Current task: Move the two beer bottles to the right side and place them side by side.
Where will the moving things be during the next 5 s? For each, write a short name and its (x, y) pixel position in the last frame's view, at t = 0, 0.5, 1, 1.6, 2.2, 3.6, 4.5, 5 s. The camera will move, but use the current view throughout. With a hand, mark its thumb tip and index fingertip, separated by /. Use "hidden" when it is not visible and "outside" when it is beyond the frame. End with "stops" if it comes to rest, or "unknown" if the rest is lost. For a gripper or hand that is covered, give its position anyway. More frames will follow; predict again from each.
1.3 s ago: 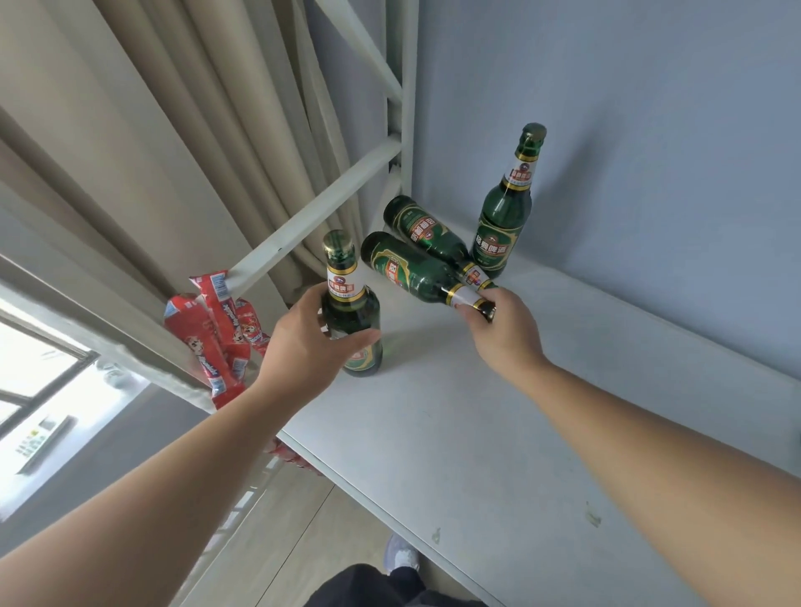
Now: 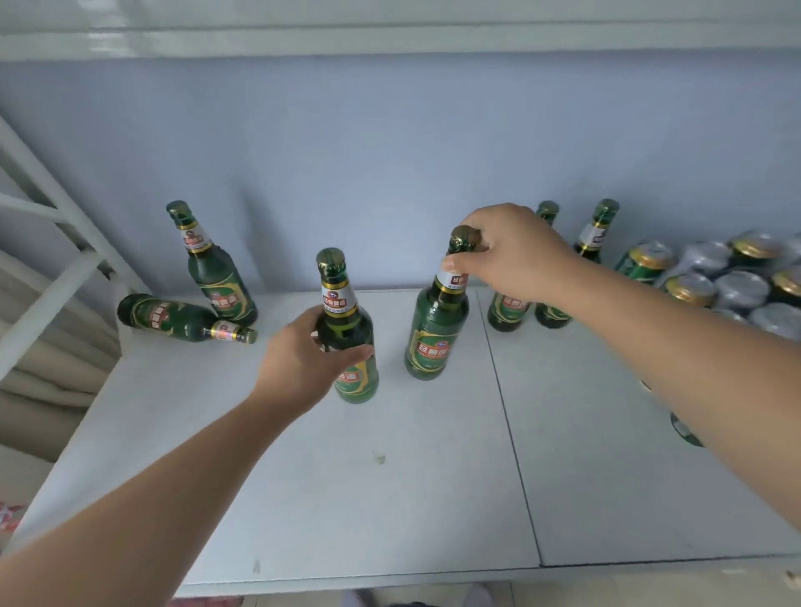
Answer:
green glass beer bottle: (347, 335) (523, 338) (567, 317) (565, 315) (568, 307) stops
green glass beer bottle: (439, 314) (603, 324) (627, 319) (618, 317) stops
green glass beer bottle: (182, 320) (182, 320) (182, 320) (182, 320) (182, 320) (198, 324) (185, 322) (213, 313)
green glass beer bottle: (214, 272) (214, 272) (214, 272) (214, 272) (214, 272) (214, 272) (230, 263) (305, 282)
left hand: (368, 348)/(348, 317) (533, 352)/(517, 319) (578, 332)/(555, 301) (573, 334)/(554, 302) (533, 328)/(498, 288) (179, 338)/(183, 310) (170, 335)/(165, 297) (220, 318)/(197, 299)
right hand: (444, 260)/(464, 259) (623, 270)/(654, 274) (644, 271)/(667, 273) (627, 272)/(649, 271) (619, 233)/(635, 222) (211, 274)/(242, 248) (196, 273)/(222, 262) (282, 292)/(293, 275)

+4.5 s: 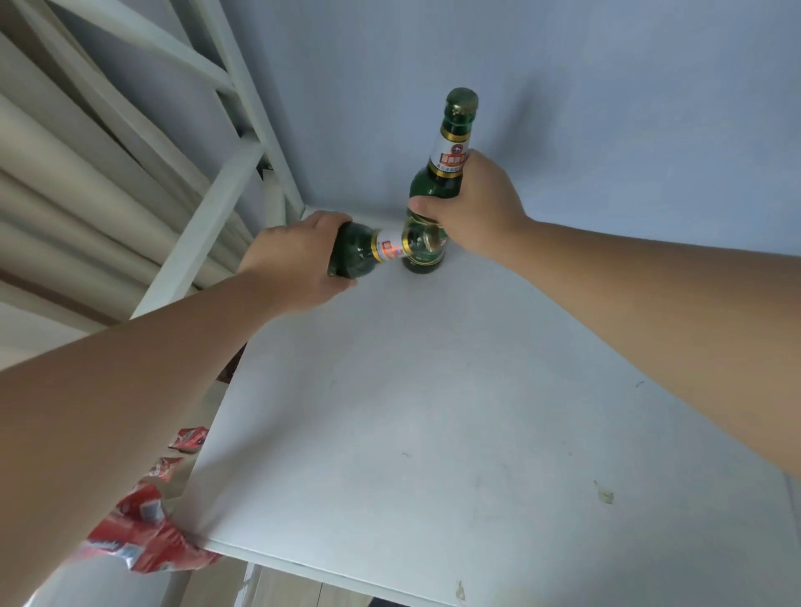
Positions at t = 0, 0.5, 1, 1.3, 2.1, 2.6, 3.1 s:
green glass beer bottle: (347, 250) (428, 273) (703, 387) outside outside outside outside
green glass beer bottle: (437, 190) (572, 247) outside outside outside outside outside
left hand: (354, 278)/(348, 224) (475, 295)/(437, 257) outside/(741, 379) outside outside outside outside
right hand: (407, 203)/(430, 187) (562, 267)/(573, 240) outside outside outside outside outside

